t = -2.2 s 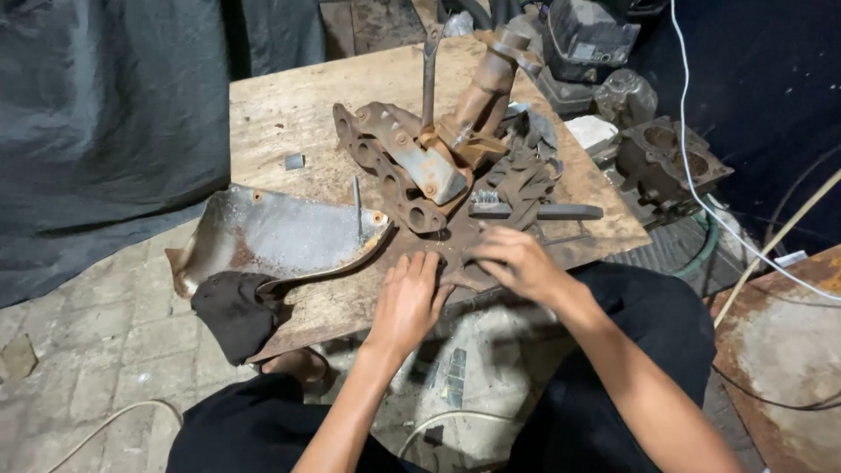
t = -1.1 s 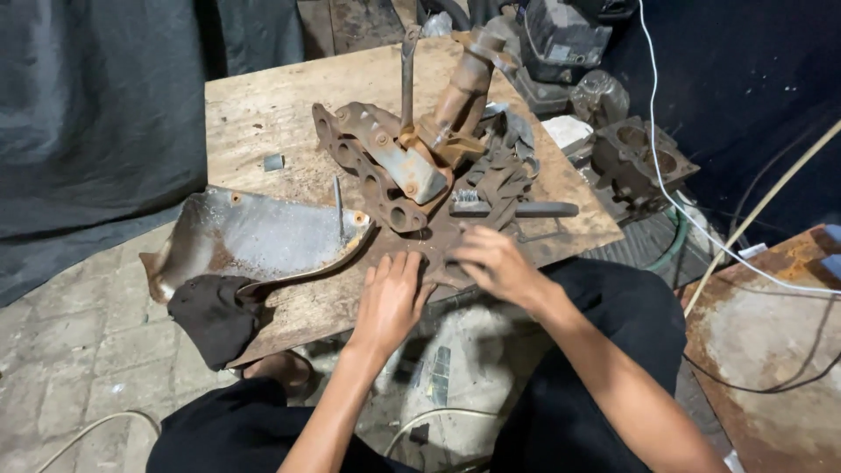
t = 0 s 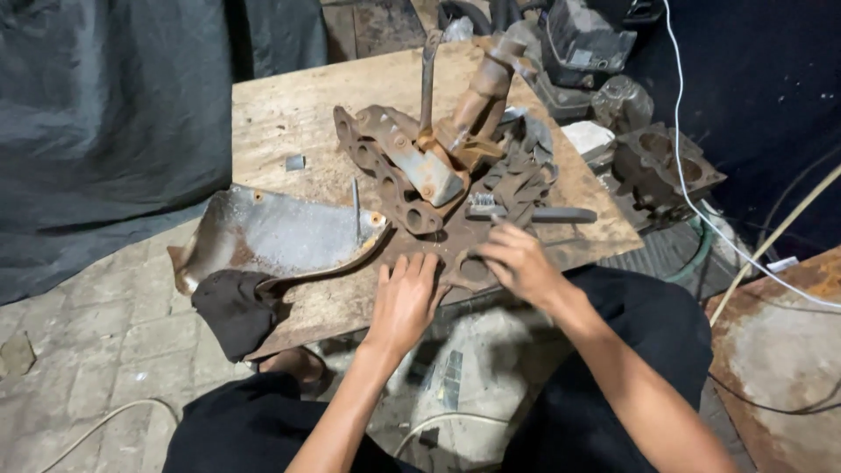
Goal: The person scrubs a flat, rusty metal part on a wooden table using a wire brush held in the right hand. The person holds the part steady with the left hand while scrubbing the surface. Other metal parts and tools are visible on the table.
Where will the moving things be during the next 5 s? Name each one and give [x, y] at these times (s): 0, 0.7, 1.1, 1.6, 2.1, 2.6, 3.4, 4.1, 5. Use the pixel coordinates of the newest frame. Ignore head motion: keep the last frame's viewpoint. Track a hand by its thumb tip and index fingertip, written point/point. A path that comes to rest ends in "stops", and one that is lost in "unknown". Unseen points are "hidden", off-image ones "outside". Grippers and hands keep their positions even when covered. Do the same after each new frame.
small piece of sandpaper: [477, 250] [466, 260] [465, 263] [466, 264] [474, 252] [459, 263] [527, 214] [486, 246] [472, 246]
left hand: [443, 289]/[432, 267] [442, 289]/[432, 265] [443, 289]/[433, 267] [445, 292]/[435, 268] [445, 289]/[434, 266] [443, 288]/[432, 272] [447, 293]/[436, 288] stops
right hand: [485, 260]/[472, 254] [476, 269]/[466, 262] [478, 274]/[467, 264] [476, 270]/[464, 263] [482, 258]/[470, 249] [470, 272]/[459, 270] [528, 200]/[525, 188] [480, 257]/[477, 242] [468, 254]/[470, 250]

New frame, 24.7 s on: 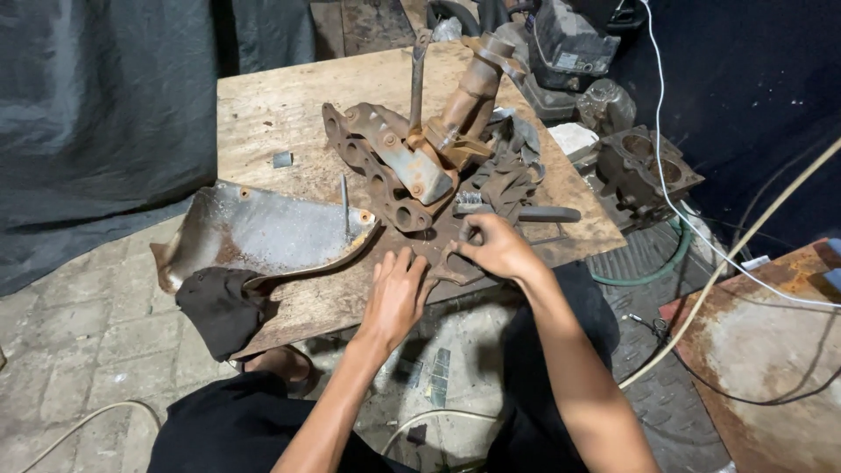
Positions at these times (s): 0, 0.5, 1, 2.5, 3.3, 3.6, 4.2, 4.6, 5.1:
small piece of sandpaper: [468, 239] [470, 240] [463, 235] [449, 240] [452, 247] [453, 249] [450, 242] stops

